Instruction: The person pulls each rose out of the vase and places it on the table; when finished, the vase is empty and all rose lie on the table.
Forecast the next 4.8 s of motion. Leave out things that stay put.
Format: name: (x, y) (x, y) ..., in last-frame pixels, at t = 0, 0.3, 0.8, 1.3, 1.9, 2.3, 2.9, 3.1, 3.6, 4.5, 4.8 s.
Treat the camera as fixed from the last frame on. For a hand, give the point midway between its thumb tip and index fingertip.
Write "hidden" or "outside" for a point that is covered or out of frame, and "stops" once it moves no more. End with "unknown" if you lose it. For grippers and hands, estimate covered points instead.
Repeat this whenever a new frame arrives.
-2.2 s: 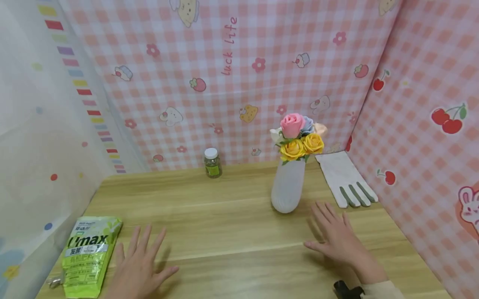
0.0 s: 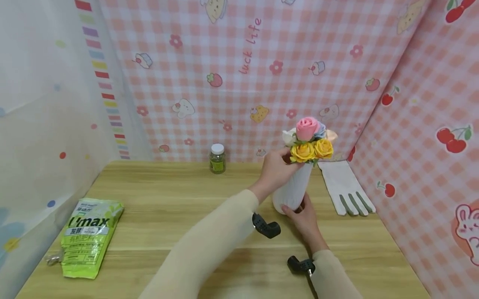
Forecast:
yellow rose: (302, 152) (303, 152) (303, 152) (301, 145) (299, 143) (299, 139) (297, 141) (296, 142) (287, 135) (235, 117) (199, 122)
left hand: (298, 157) (297, 157) (300, 159) (300, 155) (300, 153) (299, 150) (300, 150) (299, 153) (294, 146) (254, 125) (221, 128)

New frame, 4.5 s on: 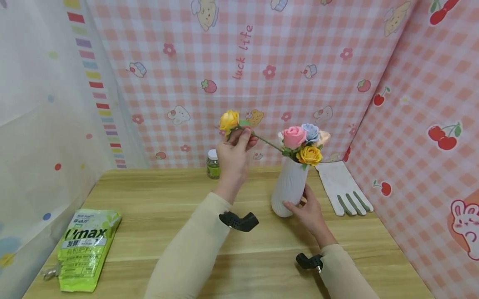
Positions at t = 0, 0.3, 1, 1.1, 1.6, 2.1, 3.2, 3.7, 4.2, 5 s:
yellow rose: (230, 121) (194, 128) (193, 146) (193, 148) (175, 167) (159, 183) (159, 188) stops
left hand: (249, 129) (216, 133) (195, 162) (194, 165) (177, 181) (160, 194) (160, 200) (161, 201) (161, 200) (157, 191)

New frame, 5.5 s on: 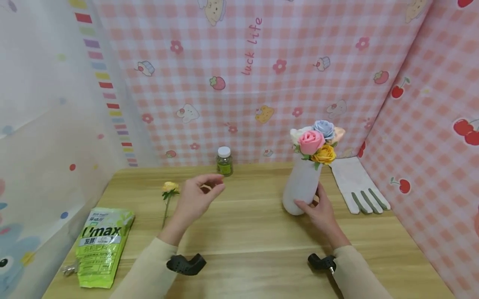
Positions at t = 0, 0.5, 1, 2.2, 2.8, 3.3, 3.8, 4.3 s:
pink rose: (311, 142) (311, 142) (311, 142) (310, 142) (306, 133) (300, 133) (290, 124) (285, 121)
left hand: (224, 180) (281, 169) (302, 158) (306, 154) (306, 150) (301, 149) (298, 144) (294, 140)

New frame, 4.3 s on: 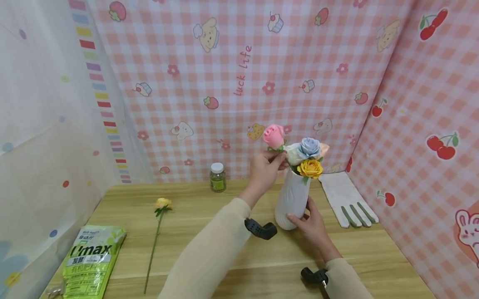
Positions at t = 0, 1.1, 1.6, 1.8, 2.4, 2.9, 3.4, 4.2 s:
pink rose: (274, 136) (242, 130) (185, 137) (164, 145) (170, 162) (188, 165) (187, 175) (186, 194)
left hand: (283, 154) (262, 144) (214, 144) (193, 150) (189, 176) (185, 182) (186, 191) (186, 205)

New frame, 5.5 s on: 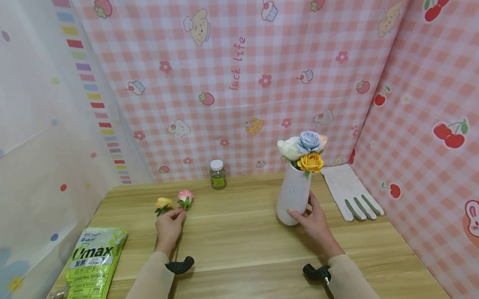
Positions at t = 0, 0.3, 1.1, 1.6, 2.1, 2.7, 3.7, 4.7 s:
left hand: (186, 208) (186, 208) (183, 209) (178, 210) (178, 211) (179, 201) (285, 178) (293, 158)

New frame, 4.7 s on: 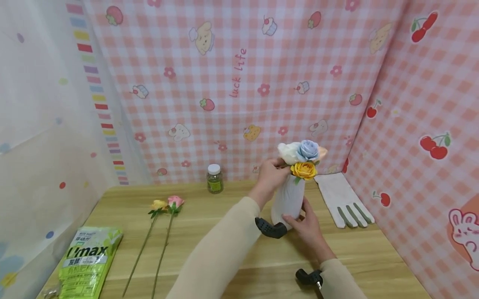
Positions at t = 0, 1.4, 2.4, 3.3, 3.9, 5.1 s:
white rose: (289, 152) (276, 149) (259, 142) (242, 137) (212, 136) (185, 169)
left hand: (288, 163) (284, 161) (276, 154) (269, 145) (244, 140) (208, 181)

